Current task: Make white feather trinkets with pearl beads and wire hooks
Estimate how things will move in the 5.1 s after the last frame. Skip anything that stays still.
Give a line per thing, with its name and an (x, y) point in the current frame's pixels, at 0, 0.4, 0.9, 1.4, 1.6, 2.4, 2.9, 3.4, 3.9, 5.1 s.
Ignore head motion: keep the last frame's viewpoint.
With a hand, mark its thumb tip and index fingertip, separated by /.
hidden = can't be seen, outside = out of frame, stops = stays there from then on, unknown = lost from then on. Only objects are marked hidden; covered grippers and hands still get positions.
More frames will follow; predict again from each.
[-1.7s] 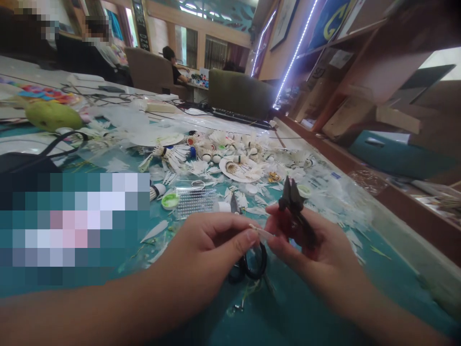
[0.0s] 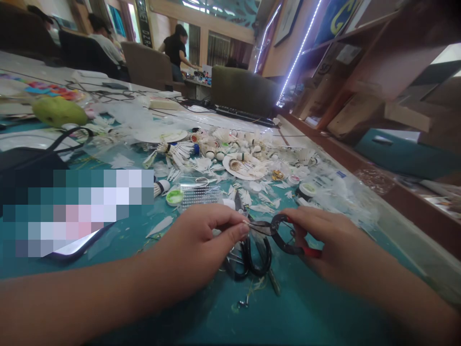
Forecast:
red-handled pliers: (288, 236) (288, 234) (294, 241) (292, 244) (292, 244) (292, 240) (303, 217) (293, 228) (290, 231) (289, 239)
white feather trinket with wire hook: (252, 228) (253, 227) (261, 239) (255, 241) (258, 240) (256, 231) (271, 229) (281, 234) (282, 235) (286, 239)
left hand: (249, 225)/(250, 243) (248, 224)/(248, 244) (248, 236)/(256, 231) (248, 237)/(250, 245) (252, 237)/(248, 250) (238, 221)/(243, 228) (240, 221)/(251, 227) (249, 230)/(262, 240) (252, 233)/(263, 251) (257, 238)/(266, 260)
right hand: (309, 243)/(275, 221) (312, 240)/(277, 218) (313, 253)/(297, 258) (315, 257)/(301, 257) (312, 255)/(291, 254) (308, 250)/(288, 248) (291, 226)/(284, 213) (292, 231)/(279, 215) (291, 237)/(276, 217) (295, 239)/(277, 225)

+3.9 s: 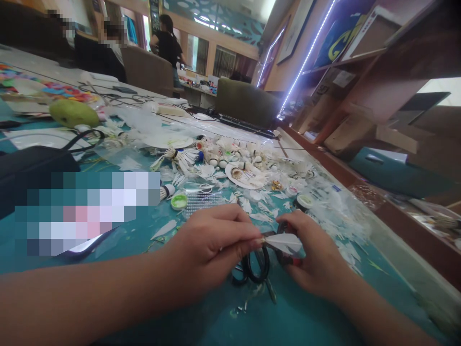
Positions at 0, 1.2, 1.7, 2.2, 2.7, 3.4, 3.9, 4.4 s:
red-handled pliers: (288, 240) (287, 247) (287, 245) (286, 245) (286, 247) (288, 255) (287, 256) (284, 251)
white feather trinket with wire hook: (282, 242) (286, 246) (290, 260) (289, 261) (286, 255) (293, 271) (289, 269) (280, 234)
left hand: (256, 239)/(265, 256) (260, 244)/(267, 265) (269, 261)/(263, 283) (269, 260)/(262, 283) (262, 255)/(264, 275) (267, 257)/(253, 282) (275, 278)/(263, 287) (266, 244)/(251, 269)
right hand: (289, 246)/(276, 226) (293, 248)/(277, 233) (286, 243)/(275, 229) (286, 244)/(274, 232) (292, 251)/(275, 235) (288, 256)/(274, 244) (286, 257)/(274, 246) (276, 251)/(268, 238)

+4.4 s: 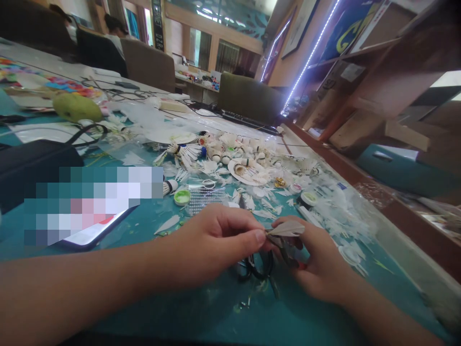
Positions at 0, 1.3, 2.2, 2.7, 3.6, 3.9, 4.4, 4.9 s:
red-handled pliers: (288, 248) (291, 250) (293, 254) (295, 250) (301, 273) (296, 273) (291, 271) (290, 272)
white feather trinket with wire hook: (285, 230) (282, 227) (276, 215) (280, 213) (284, 236) (279, 237) (275, 239) (274, 243)
left hand: (271, 240)/(255, 265) (267, 236)/(256, 261) (281, 248)/(278, 256) (278, 247)/(280, 264) (293, 291)/(286, 332) (288, 276)/(285, 310) (290, 274)/(282, 296) (279, 280)/(281, 301)
right hand: (280, 248)/(272, 234) (276, 254)/(270, 249) (281, 285)/(273, 270) (282, 288)/(271, 270) (286, 313)/(273, 285) (284, 315)/(268, 288) (282, 302)/(270, 280) (284, 288)/(270, 278)

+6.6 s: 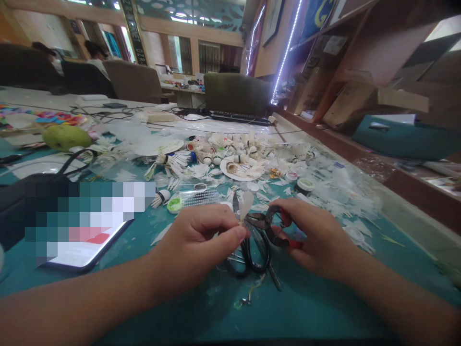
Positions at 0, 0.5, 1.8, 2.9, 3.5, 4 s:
red-handled pliers: (278, 229) (278, 230) (268, 215) stops
white feather trinket with wire hook: (245, 206) (241, 201) (269, 256) (265, 257) (264, 272) (263, 271)
left hand: (245, 231)/(243, 255) (241, 225)/(241, 248) (269, 279)/(263, 302) (259, 255)/(268, 269) (258, 263)/(258, 276) (258, 261)/(256, 274)
right hand: (281, 227)/(268, 214) (281, 226)/(270, 214) (281, 249)/(265, 245) (262, 261)/(257, 261) (266, 275)/(271, 286) (267, 277)/(276, 293)

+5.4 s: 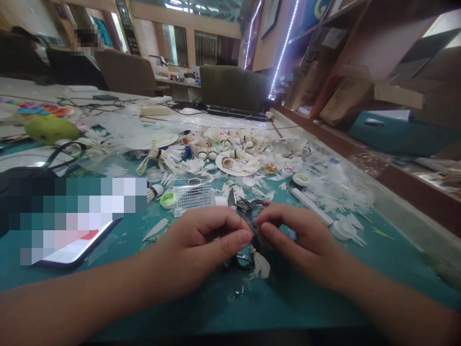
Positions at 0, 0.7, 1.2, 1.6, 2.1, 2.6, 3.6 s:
white feather trinket with wire hook: (261, 264) (261, 262) (261, 234) (259, 230) (256, 238) (256, 218) (253, 216)
left hand: (250, 235)/(244, 253) (243, 221)/(241, 243) (241, 226)/(258, 235) (243, 238)/(257, 223) (248, 245)/(239, 268) (244, 227)/(239, 252) (243, 223)/(237, 254)
right hand: (262, 225)/(257, 231) (266, 211)/(257, 210) (267, 216)/(247, 230) (257, 226)/(259, 222) (258, 240)/(250, 229) (298, 183)/(290, 181) (338, 165)/(338, 164)

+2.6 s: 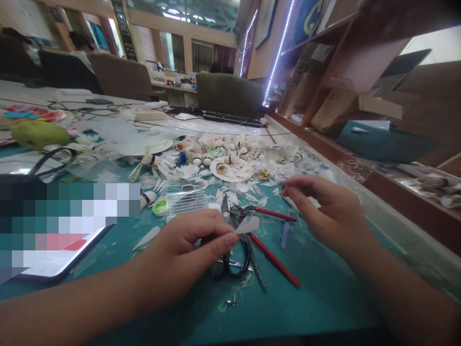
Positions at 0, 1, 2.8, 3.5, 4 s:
white feather trinket with wire hook: (247, 226) (244, 224) (221, 198) (221, 194) (226, 195)
small clear plastic bag: hidden hidden (229, 237) (223, 240) (216, 246)
left hand: (236, 235)/(230, 260) (234, 231)/(228, 263) (218, 219)/(226, 216) (210, 218)/(229, 220) (219, 217)/(228, 224)
right hand: (288, 191)/(281, 189) (328, 172)/(328, 170) (319, 170)/(322, 163) (255, 268)/(262, 274) (254, 269)/(250, 271)

